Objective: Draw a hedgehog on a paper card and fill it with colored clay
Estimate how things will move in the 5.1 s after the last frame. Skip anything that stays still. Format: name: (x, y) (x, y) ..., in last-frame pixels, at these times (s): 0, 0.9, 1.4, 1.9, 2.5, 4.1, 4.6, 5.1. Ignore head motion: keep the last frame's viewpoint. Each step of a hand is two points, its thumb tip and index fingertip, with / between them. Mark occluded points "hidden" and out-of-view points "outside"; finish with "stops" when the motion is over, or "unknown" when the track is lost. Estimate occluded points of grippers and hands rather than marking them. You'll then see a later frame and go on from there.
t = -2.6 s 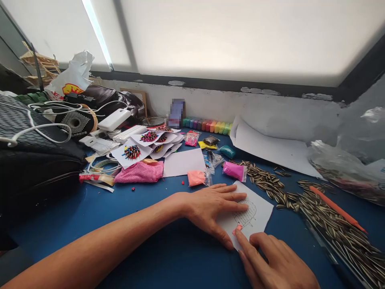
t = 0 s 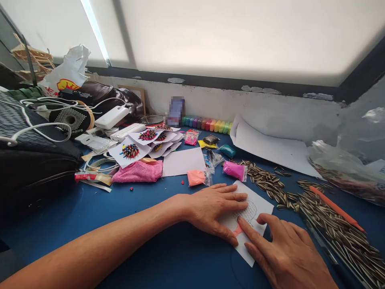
white paper card with hedgehog drawing: (248, 218) (242, 219) (242, 223) (243, 226) (247, 227) (247, 224) stops
small piece of orange clay: (238, 228) (241, 236) (241, 236) (241, 236) (234, 227) hidden (230, 222) (230, 221)
left hand: (239, 250)/(252, 206) (233, 202)/(229, 192) (230, 197)/(230, 199) (247, 199)/(250, 201) (234, 255)/(254, 213) (233, 256)/(250, 209) (235, 259)/(251, 210) (236, 258)/(253, 208)
right hand: (254, 240)/(239, 220) (275, 220)/(267, 201) (269, 226)/(257, 208) (260, 234)/(246, 235) (253, 239)/(236, 225) unknown

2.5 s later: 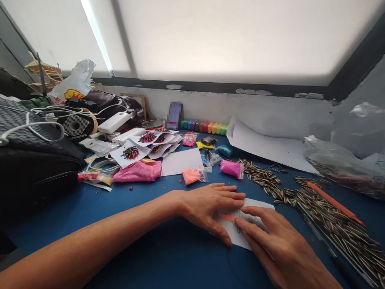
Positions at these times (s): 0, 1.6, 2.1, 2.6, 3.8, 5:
small piece of orange clay: (229, 218) hidden (226, 214) (226, 213) (223, 212) (226, 213)
left hand: (232, 249)/(251, 208) (231, 250)/(247, 204) (232, 253)/(248, 205) (234, 251)/(250, 203) (233, 250)/(249, 200) (233, 249)/(247, 197)

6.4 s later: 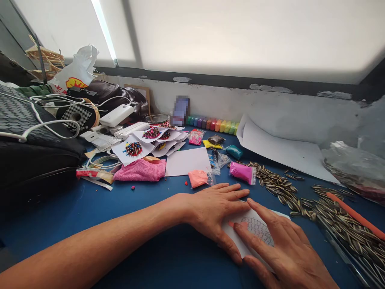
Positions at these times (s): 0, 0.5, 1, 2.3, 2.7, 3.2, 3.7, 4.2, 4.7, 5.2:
left hand: (242, 267)/(257, 206) (238, 260)/(256, 205) (237, 258)/(253, 202) (242, 269)/(258, 207) stops
right hand: (247, 251)/(237, 226) (239, 252)/(231, 223) (235, 245)/(230, 219) (244, 259)/(234, 231) (250, 258)/(239, 231) (245, 259)/(234, 229) (247, 258)/(239, 228) (252, 253)/(244, 225) (246, 255)/(237, 226) (248, 257)/(237, 228)

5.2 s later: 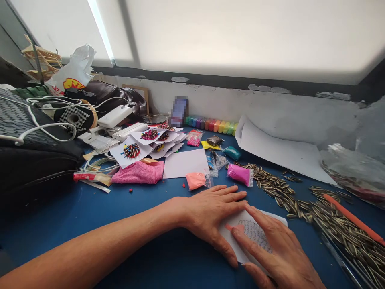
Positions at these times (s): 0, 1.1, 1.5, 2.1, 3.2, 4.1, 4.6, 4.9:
left hand: (239, 271)/(253, 206) (239, 262)/(253, 204) (239, 267)/(253, 202) (241, 275)/(251, 202) (241, 274)/(252, 204) unknown
right hand: (244, 260)/(234, 231) (236, 256)/(229, 223) (240, 250)/(233, 218) (257, 255)/(241, 229) (253, 248)/(246, 227) (251, 259)/(238, 235) (252, 256)/(240, 227) (246, 256)/(237, 227)

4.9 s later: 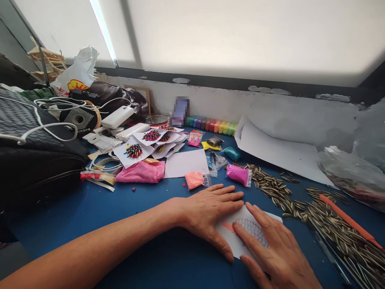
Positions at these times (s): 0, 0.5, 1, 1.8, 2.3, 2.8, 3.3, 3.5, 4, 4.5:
right hand: (242, 251)/(234, 225) (247, 249)/(239, 224) (248, 252)/(238, 226) (243, 247)/(237, 225) (247, 248)/(239, 225) (253, 247)/(241, 224) (250, 245)/(240, 224) (246, 248)/(237, 222) (253, 251)/(240, 234) (245, 260)/(235, 234)

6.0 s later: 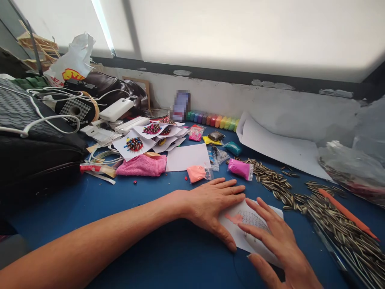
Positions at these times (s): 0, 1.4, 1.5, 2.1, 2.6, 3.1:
left hand: (238, 252)/(251, 197) (237, 252)/(251, 197) (236, 253)/(251, 198) (237, 254)/(250, 196) (238, 253)/(250, 197) (244, 256)/(251, 198)
right hand: (249, 253)/(238, 223) (237, 254)/(233, 221) (238, 254)/(233, 222) (238, 251)/(237, 218) (239, 254)/(236, 222) (264, 233)/(256, 211)

